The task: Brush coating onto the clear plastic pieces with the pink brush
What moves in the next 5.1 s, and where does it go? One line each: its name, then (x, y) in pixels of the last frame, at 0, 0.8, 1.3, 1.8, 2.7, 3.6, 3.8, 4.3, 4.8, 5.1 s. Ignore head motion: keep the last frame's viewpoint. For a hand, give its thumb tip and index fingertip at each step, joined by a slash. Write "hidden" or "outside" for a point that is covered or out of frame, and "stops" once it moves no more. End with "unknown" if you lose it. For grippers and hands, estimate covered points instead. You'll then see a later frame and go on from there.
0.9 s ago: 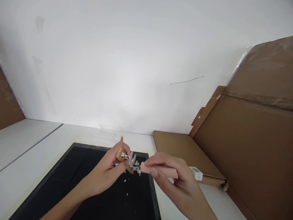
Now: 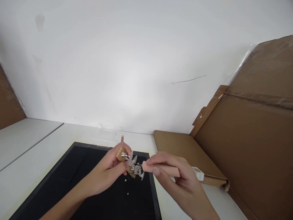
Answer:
wooden nail stand with clear plastic tips: (128, 164) (128, 165) (128, 167) (129, 172) stops
pink-handled coating brush: (159, 169) (158, 168) (157, 164) (156, 157) (157, 154) (157, 152) (159, 167) (160, 166) (156, 163) (160, 163)
right hand: (151, 160)/(146, 166) (149, 160)/(144, 166) (150, 157)/(145, 164) (149, 150)/(144, 158) (151, 150)/(146, 157) (150, 147)/(146, 156) (151, 157)/(145, 164) (152, 156)/(146, 164) (150, 155)/(144, 163) (152, 153)/(147, 161)

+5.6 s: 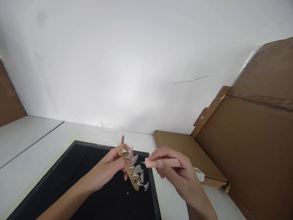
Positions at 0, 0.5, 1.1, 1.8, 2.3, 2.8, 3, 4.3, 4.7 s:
pink-handled coating brush: (161, 163) (158, 156) (162, 164) (162, 158) (158, 158) (161, 162) (161, 161) (158, 162) (158, 162)

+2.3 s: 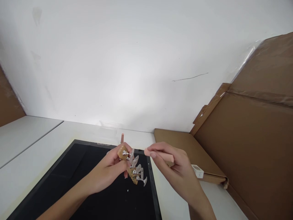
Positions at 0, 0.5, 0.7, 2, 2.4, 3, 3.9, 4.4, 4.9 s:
pink-handled coating brush: (158, 155) (160, 160) (161, 158) (158, 159) (157, 159) (160, 159) (156, 157) (156, 155) (163, 166)
right hand: (152, 152)/(147, 158) (153, 154)/(149, 159) (153, 154)/(148, 159) (150, 152)/(145, 159) (149, 152)/(144, 160) (153, 153)/(147, 159) (149, 149)/(144, 158) (150, 147)/(146, 158) (154, 159)/(148, 165)

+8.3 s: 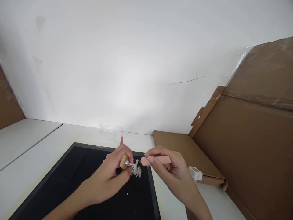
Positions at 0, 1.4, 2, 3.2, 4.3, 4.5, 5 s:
wooden nail stand with clear plastic tips: (128, 166) (128, 181) (127, 181) (124, 182) stops
pink-handled coating brush: (155, 160) (151, 163) (149, 164) (156, 165) (156, 166) (151, 166) (156, 165)
left hand: (128, 165)/(130, 168) (130, 154)/(131, 161) (129, 154)/(129, 159) (126, 155)/(130, 158) (127, 155)/(130, 157) (129, 157)/(132, 156) (128, 157)/(130, 161)
right hand: (148, 153)/(145, 163) (148, 164)/(139, 159) (146, 166)/(137, 160) (153, 163)/(145, 164) (151, 163)/(144, 161) (149, 166)/(141, 162) (152, 161)/(146, 165)

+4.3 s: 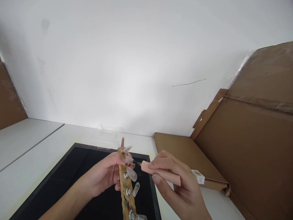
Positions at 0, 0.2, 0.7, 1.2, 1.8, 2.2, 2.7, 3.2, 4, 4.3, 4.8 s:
wooden nail stand with clear plastic tips: (126, 186) (128, 187) (127, 188) (127, 185) (127, 186) (126, 186) (127, 189) (128, 182) (127, 182) (129, 178) (128, 178)
pink-handled coating brush: (159, 172) (154, 172) (158, 171) (151, 171) (157, 174) (156, 176) (158, 173) (155, 175) (162, 170) (156, 178) (157, 169)
left hand: (129, 160)/(132, 161) (131, 162)/(134, 161) (130, 162)/(132, 165) (130, 159)/(131, 164) (129, 161)/(132, 163) (129, 162)/(132, 164) (133, 166)/(132, 169) (130, 167)/(129, 165) (129, 171)/(128, 170) stops
right hand: (153, 169)/(147, 168) (151, 172)/(144, 169) (155, 167)/(148, 171) (149, 172)/(138, 171) (154, 173)/(145, 176) (153, 176)/(146, 176) (156, 170)/(149, 175) (151, 174)/(144, 173) (158, 169)/(151, 173) (151, 177)/(147, 179) (153, 166)/(147, 171)

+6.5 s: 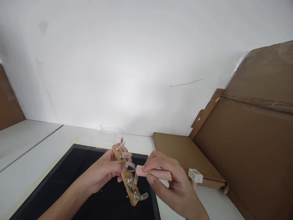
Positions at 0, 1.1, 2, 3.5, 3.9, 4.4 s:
wooden nail stand with clear plastic tips: (126, 174) (128, 173) (128, 177) (120, 153) (120, 159) (122, 164)
pink-handled coating brush: (152, 172) (156, 175) (157, 168) (142, 150) (160, 145) (171, 165)
left hand: (128, 169)/(127, 157) (130, 170)/(128, 157) (132, 176)/(129, 167) (122, 151)/(118, 141) (130, 159)/(123, 150) (134, 167)/(125, 163)
right hand: (151, 170)/(145, 173) (151, 172)/(148, 179) (152, 166)/(148, 170) (134, 150)/(136, 150) (153, 143)/(153, 143) (173, 160)/(160, 157)

